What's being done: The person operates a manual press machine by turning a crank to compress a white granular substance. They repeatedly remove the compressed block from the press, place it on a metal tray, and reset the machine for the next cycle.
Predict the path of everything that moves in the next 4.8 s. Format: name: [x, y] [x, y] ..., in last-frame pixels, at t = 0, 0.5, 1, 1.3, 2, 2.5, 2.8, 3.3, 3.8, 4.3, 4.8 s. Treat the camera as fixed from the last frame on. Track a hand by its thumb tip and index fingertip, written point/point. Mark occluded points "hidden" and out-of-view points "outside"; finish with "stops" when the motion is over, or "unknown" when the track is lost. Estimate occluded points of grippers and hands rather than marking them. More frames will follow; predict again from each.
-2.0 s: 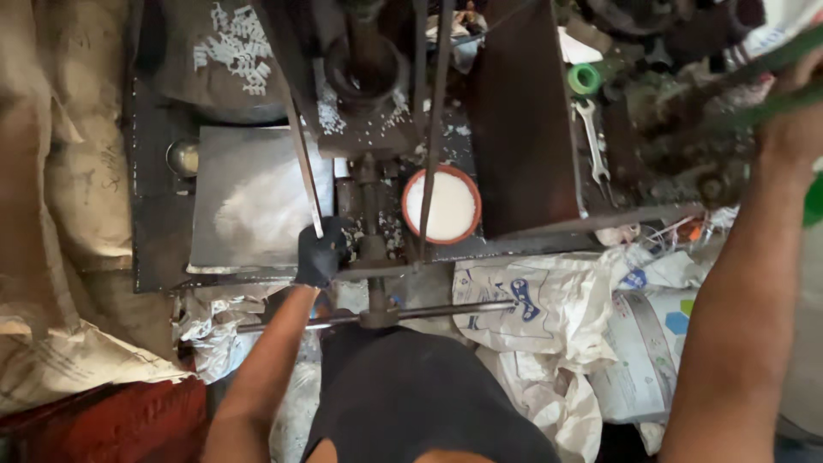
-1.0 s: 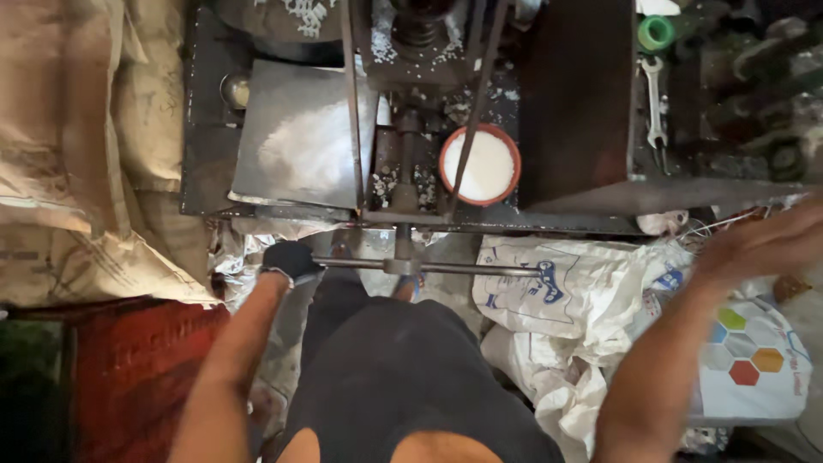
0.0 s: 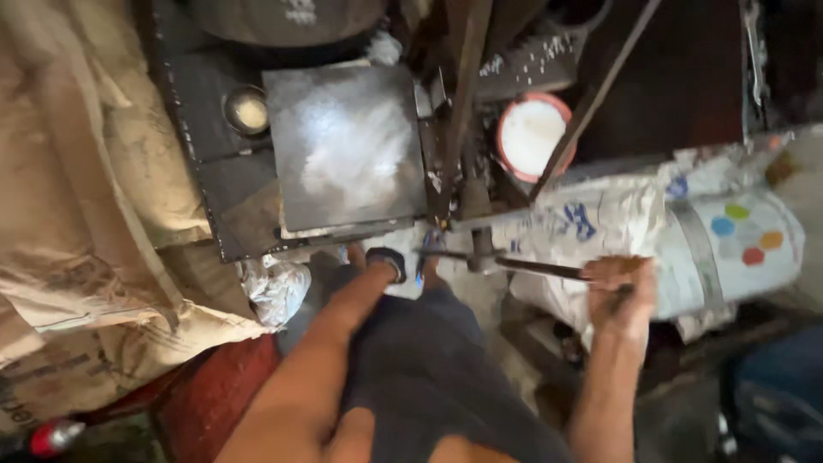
steel mold block with pins: hidden hidden hidden [451, 127] [410, 119] [347, 184] [343, 179] [345, 170] [345, 170] [350, 172] [338, 198]
left hand: [409, 275]/[399, 267] [355, 215]/[360, 206] [372, 200]/[373, 201] [440, 130]/[413, 107] [400, 142]/[381, 108] [313, 209]/[304, 199] [307, 249]/[305, 241] [374, 223]/[360, 198] [424, 127]/[422, 109] [367, 148]/[361, 140] [355, 208]/[334, 179]
right hand: [647, 266]/[620, 283] [356, 287]/[360, 276] [480, 161]/[472, 173] [495, 106]/[486, 105] [518, 115]/[514, 108] [366, 225]/[387, 178] [334, 210]/[374, 163] [380, 233]/[394, 195] [498, 172]/[501, 171] [495, 178]/[497, 183] [493, 186]/[496, 196]

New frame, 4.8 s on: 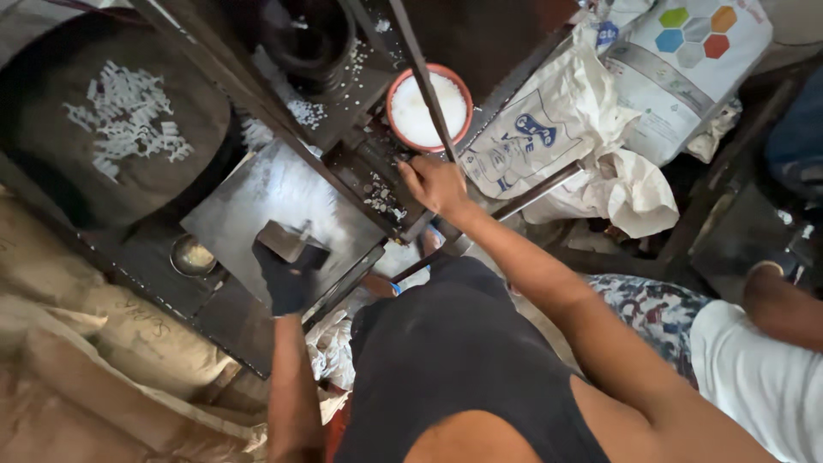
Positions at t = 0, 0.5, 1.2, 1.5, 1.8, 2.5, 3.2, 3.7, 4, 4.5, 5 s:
steel mold block with pins: [283, 243] [286, 237] [323, 213] [297, 235] [289, 243] [290, 231] [270, 230] stops
left hand: [300, 245]/[272, 228] [292, 246]/[266, 208] [338, 227]/[314, 186] [308, 262]/[268, 209] [255, 227]/[251, 219] [248, 232]/[250, 221] [301, 257]/[236, 247] [283, 252]/[262, 253] [350, 246]/[344, 239] [332, 147]/[323, 149] [314, 261]/[295, 252]
right hand: [406, 166]/[416, 173] [405, 168]/[405, 158] [407, 168]/[406, 160] [392, 213]/[393, 211] [312, 248]/[316, 246] [331, 234]/[332, 239] [277, 213]/[227, 205] [271, 233]/[246, 226] [368, 216]/[368, 213] [394, 172]/[399, 170] [330, 254]/[320, 228]

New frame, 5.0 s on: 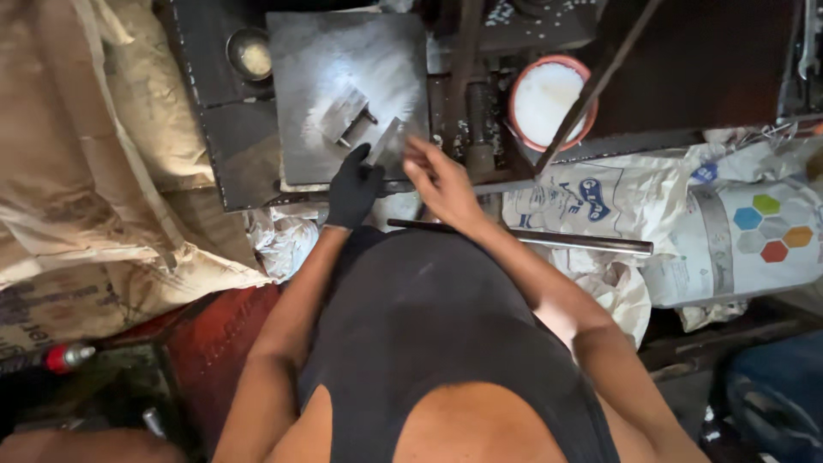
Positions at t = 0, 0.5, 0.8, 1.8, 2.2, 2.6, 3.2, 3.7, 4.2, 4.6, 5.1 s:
steel T-bar crank handle: [495, 234] [495, 234] [495, 234] [495, 234] [495, 234] [487, 234] [483, 231] [468, 225] [489, 216] [521, 232] [521, 232]
steel mold block with pins: [345, 116] [353, 124] [354, 110] [440, 54] [450, 54] [461, 53] [479, 51] stops
flat steel mold plate: [390, 147] [372, 133] hidden hidden hidden hidden hidden hidden hidden hidden hidden
left hand: [378, 169]/[363, 150] [345, 152]/[333, 113] [368, 138]/[339, 103] [452, 77]/[439, 56] [449, 77]/[450, 61] [384, 136]/[389, 134] [411, 216]/[412, 213] [384, 232]/[380, 227] [405, 187]/[396, 171] [474, 106]/[479, 109] [470, 116]/[473, 119]
right hand: [411, 171]/[414, 143] [371, 134]/[385, 118] [420, 167]/[415, 161] [497, 134]/[501, 150] [494, 128]/[499, 148] [535, 230]/[543, 225] [548, 209]/[521, 204] [636, 187]/[617, 194] [647, 169]/[621, 181] outside outside

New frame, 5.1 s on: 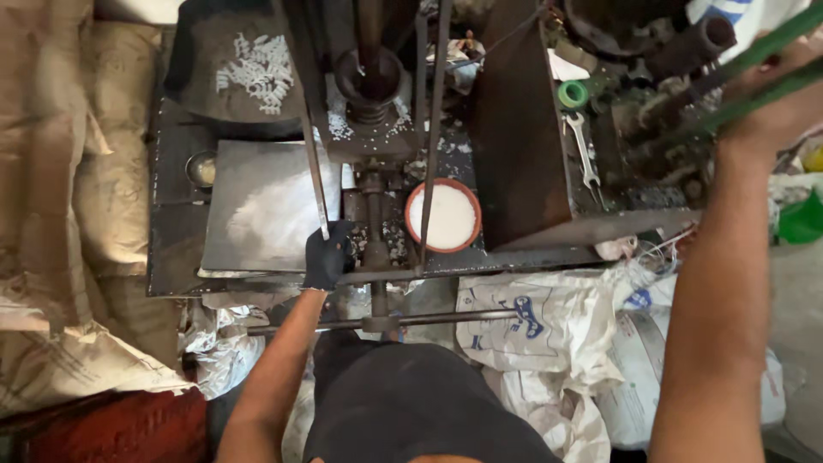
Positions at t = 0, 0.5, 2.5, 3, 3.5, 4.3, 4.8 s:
right hand: [771, 54]/[771, 61] [778, 80]/[786, 84] unknown

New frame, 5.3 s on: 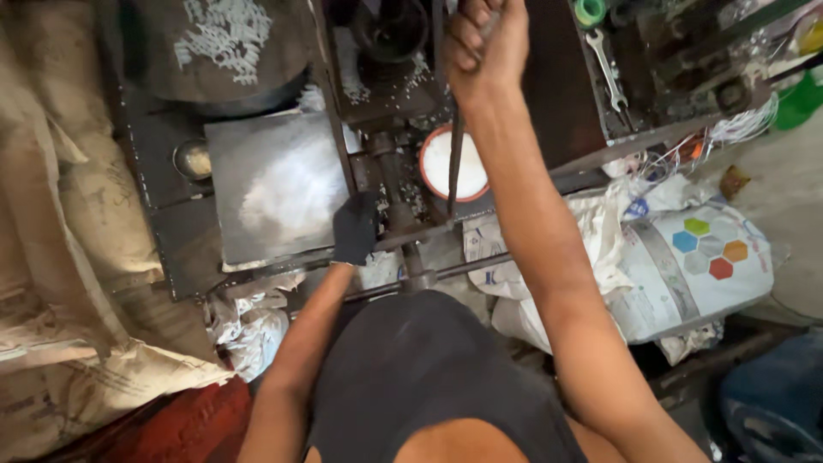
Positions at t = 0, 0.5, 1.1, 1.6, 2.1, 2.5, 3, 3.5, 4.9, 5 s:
steel T-bar crank handle: [422, 279] [422, 279] [422, 279] [422, 279] [422, 279] [414, 284] [417, 287] [410, 293] [426, 294] [426, 294]
steel mold block with pins: [356, 138] [356, 138] [356, 138] [356, 138] [356, 138] [356, 138] hidden hidden [333, 145] [324, 145]
left hand: [371, 197]/[375, 193] [379, 198]/[380, 202] [374, 198]/[372, 192] [369, 191]/[369, 192] [363, 201]/[360, 195] [337, 308]/[323, 305] [347, 305]/[339, 306] [340, 290]/[348, 288] [340, 156]/[328, 137] [327, 163]/[308, 138]
right hand: outside/[496, 5] outside [552, 17]/[532, 58] [491, 149]/[482, 132] [510, 185]/[510, 179] [553, 228]/[546, 242] [569, 223]/[557, 244] [271, 334]/[274, 333] [399, 153]/[397, 158] [412, 152]/[410, 155]

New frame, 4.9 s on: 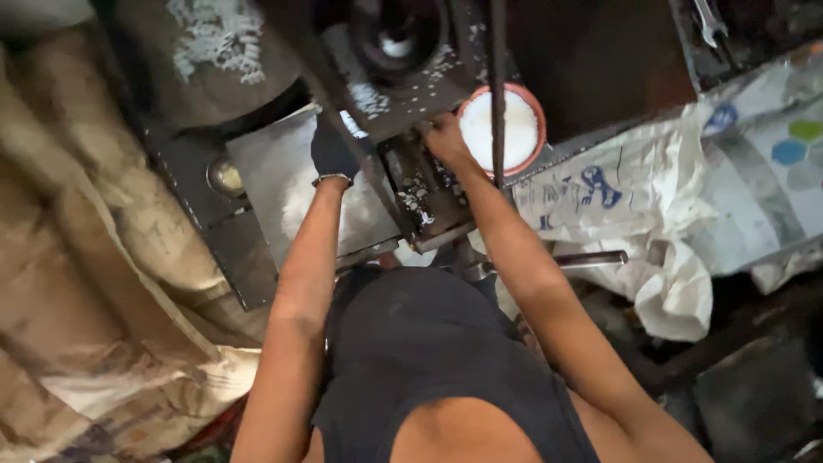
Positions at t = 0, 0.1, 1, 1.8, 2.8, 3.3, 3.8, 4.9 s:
steel mold block with pins: [352, 126] [341, 131] [300, 194] [312, 202] [308, 217] [314, 217] [346, 202] [308, 213]
left hand: [362, 136]/[346, 117] [349, 148]/[325, 125] [292, 273]/[289, 262] [363, 161]/[350, 146] [332, 238]/[292, 196] [316, 217]/[313, 184] [355, 225]/[338, 176] [274, 194]/[280, 189]
right hand: [424, 120]/[423, 125] [437, 118]/[436, 121] [306, 227]/[328, 178] [428, 189]/[429, 182] [434, 187]/[439, 187] [433, 189]/[445, 197] [432, 187]/[442, 195] [319, 214]/[322, 222]

